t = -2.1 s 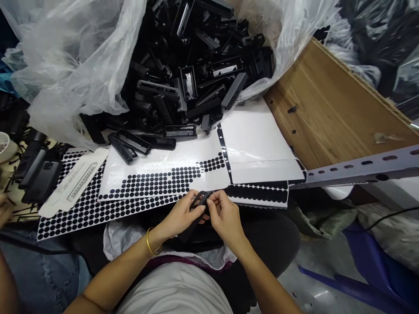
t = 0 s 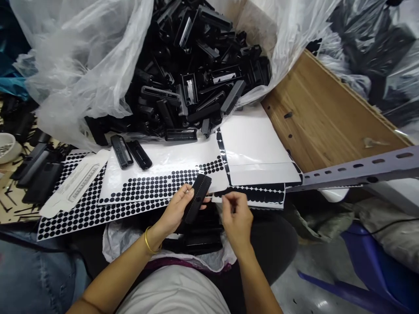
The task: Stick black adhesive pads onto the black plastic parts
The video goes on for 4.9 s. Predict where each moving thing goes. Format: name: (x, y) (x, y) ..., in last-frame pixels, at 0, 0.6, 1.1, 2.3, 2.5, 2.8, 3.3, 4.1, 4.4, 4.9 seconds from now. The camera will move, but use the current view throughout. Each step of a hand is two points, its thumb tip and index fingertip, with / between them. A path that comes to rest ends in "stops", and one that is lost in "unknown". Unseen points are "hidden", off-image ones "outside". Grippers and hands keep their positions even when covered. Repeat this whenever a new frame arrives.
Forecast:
black plastic part: (196, 198) (210, 196) (205, 196) (201, 194) (201, 194) (201, 194) hidden hidden hidden hidden
black plastic part: (139, 154) (139, 154) (139, 154) (139, 154) (139, 154) (139, 154) (139, 154) (183, 183) (177, 184) (177, 185)
left hand: (197, 188)/(197, 193) (212, 186)/(210, 190) (205, 196)/(208, 185) (202, 198)/(205, 184) (205, 209)/(205, 182) (204, 209)/(201, 179) (188, 200)/(192, 187) (181, 181)/(184, 182) (175, 181)/(179, 180) (176, 181)/(181, 180)
right hand: (225, 198)/(225, 200) (225, 205)/(223, 211) (212, 203)/(215, 210) (205, 201)/(207, 207) (204, 200)/(206, 206) (203, 200)/(204, 206) (226, 191)/(229, 191) (195, 185)/(195, 189) (194, 185)/(194, 182) (197, 178)/(198, 179)

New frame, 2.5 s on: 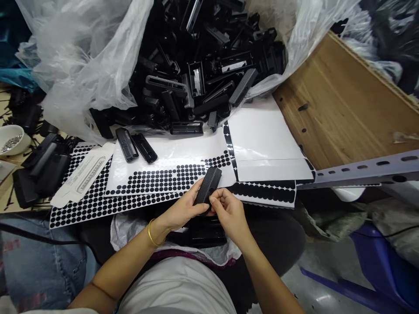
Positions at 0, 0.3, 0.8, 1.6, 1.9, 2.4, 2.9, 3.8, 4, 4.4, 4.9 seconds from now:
black plastic part: (145, 147) (145, 147) (145, 147) (189, 178) (182, 179) (183, 179) (195, 188) (215, 190) (220, 189) (218, 187) (213, 193)
left hand: (211, 205)/(211, 177) (210, 204)/(207, 174) (193, 195)/(198, 182) (186, 176)/(190, 177) (180, 175)/(185, 175) (182, 175)/(187, 175) (193, 184)/(194, 186) (214, 184)/(217, 186) (220, 183)/(222, 185) (219, 181)/(219, 184) (213, 193)/(216, 185)
right hand: (210, 196)/(212, 202) (209, 196)/(210, 202) (233, 187)/(237, 187) (201, 179)/(201, 183) (199, 180)/(199, 177) (203, 173)/(203, 174) (199, 186)/(201, 192) (246, 206)/(242, 204) (243, 201)/(236, 204) (222, 207)/(218, 213) (219, 200)/(222, 207)

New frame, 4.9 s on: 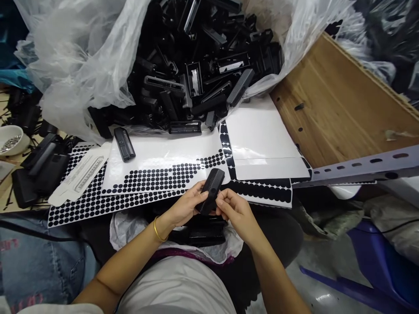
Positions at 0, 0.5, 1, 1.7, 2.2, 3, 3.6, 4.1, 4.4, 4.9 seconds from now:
black plastic part: (211, 191) (209, 192) (209, 192) (207, 186) (201, 190) hidden hidden hidden hidden hidden
black plastic part: (124, 144) (124, 144) (124, 144) (124, 144) (124, 144) (130, 144) (195, 191) (194, 191) (197, 188) (208, 187)
left hand: (210, 191)/(214, 183) (210, 192)/(214, 182) (210, 192)/(214, 181) (207, 201)/(204, 171) (203, 207)/(203, 175) (136, 154)/(123, 139) (195, 181)/(194, 187) (195, 181)/(193, 187) (199, 179)/(201, 181) (211, 181)/(212, 180)
right hand: (216, 198)/(220, 205) (210, 199)/(214, 205) (210, 197)/(212, 203) (207, 192)/(208, 198) (213, 191)/(220, 179) (188, 181)/(187, 182) (202, 188)/(202, 194) (201, 190)/(200, 193) (237, 202)/(236, 200) (221, 205)/(217, 211)

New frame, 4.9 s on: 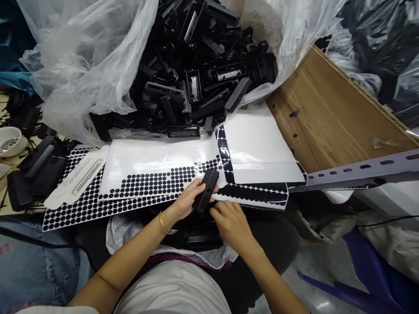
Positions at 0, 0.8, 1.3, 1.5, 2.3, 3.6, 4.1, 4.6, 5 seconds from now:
black plastic part: (183, 132) (183, 132) (183, 132) (183, 132) (183, 132) (185, 132) (179, 165) (176, 174) (192, 187)
left hand: (209, 185)/(211, 184) (203, 196)/(209, 188) (205, 197)/(211, 189) (205, 196)/(211, 188) (206, 204)/(209, 184) (184, 148)/(185, 138) (177, 160)/(178, 165) (175, 169)/(178, 171) (190, 181)/(192, 182)
right hand: (219, 210)/(215, 215) (210, 199)/(212, 207) (210, 200)/(210, 207) (210, 199)/(210, 206) (207, 198)/(206, 203) (209, 188)/(207, 190) (191, 181)/(191, 183) (190, 178)/(192, 183) (197, 185)/(198, 190)

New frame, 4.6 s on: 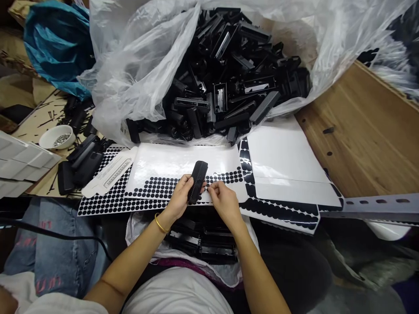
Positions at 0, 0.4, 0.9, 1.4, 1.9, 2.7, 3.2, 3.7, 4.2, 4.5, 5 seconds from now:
black plastic part: (197, 181) (213, 196) (213, 198) (228, 210) (232, 203) (229, 206) (229, 205) (224, 200) (220, 214) hidden hidden
left hand: (197, 176)/(198, 178) (211, 190)/(212, 191) (210, 192)/(211, 194) (227, 202)/(228, 206) (232, 198)/(233, 197) (227, 209)/(232, 197) (228, 208)/(232, 195) (223, 217)/(225, 188) (217, 231)/(226, 202) (189, 114)/(176, 99) (186, 114)/(188, 109)
right hand: (210, 187)/(210, 191) (217, 195)/(217, 200) (216, 196)/(216, 202) (269, 229)/(267, 224) (234, 227)/(230, 233) (229, 213)/(232, 221) (229, 211)/(231, 218) (224, 208)/(225, 213) (245, 207)/(251, 202) (226, 203)/(228, 200) (224, 190)/(222, 187)

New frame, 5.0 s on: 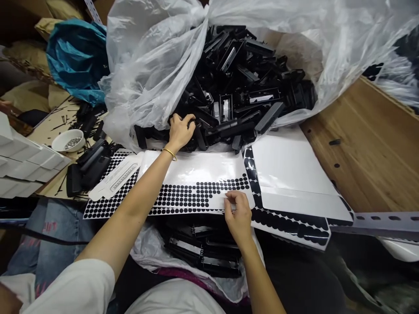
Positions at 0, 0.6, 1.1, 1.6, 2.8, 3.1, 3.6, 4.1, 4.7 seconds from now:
black plastic part: hidden hidden hidden hidden (194, 167) (214, 192) (219, 209) (220, 216) (236, 214)
black plastic part: hidden (210, 161) (210, 161) (210, 161) (211, 167) (207, 170) stops
black plastic part with metal strip: hidden hidden hidden hidden (178, 169) (185, 165) stops
left hand: (192, 124)/(194, 118) (198, 169)/(196, 163) (201, 129)/(198, 114) (191, 145)/(194, 138) (208, 161)/(204, 165) (212, 185)/(212, 189) (217, 201)/(217, 203) (224, 205)/(221, 213) (242, 203)/(245, 207)
right hand: (228, 199)/(226, 196) (226, 200)/(223, 200) (226, 201)/(222, 201) (225, 202)/(221, 201) (222, 196)/(222, 200) (230, 203)/(230, 208) (225, 207)/(224, 211) (249, 224)/(247, 223) (266, 237)/(258, 238)

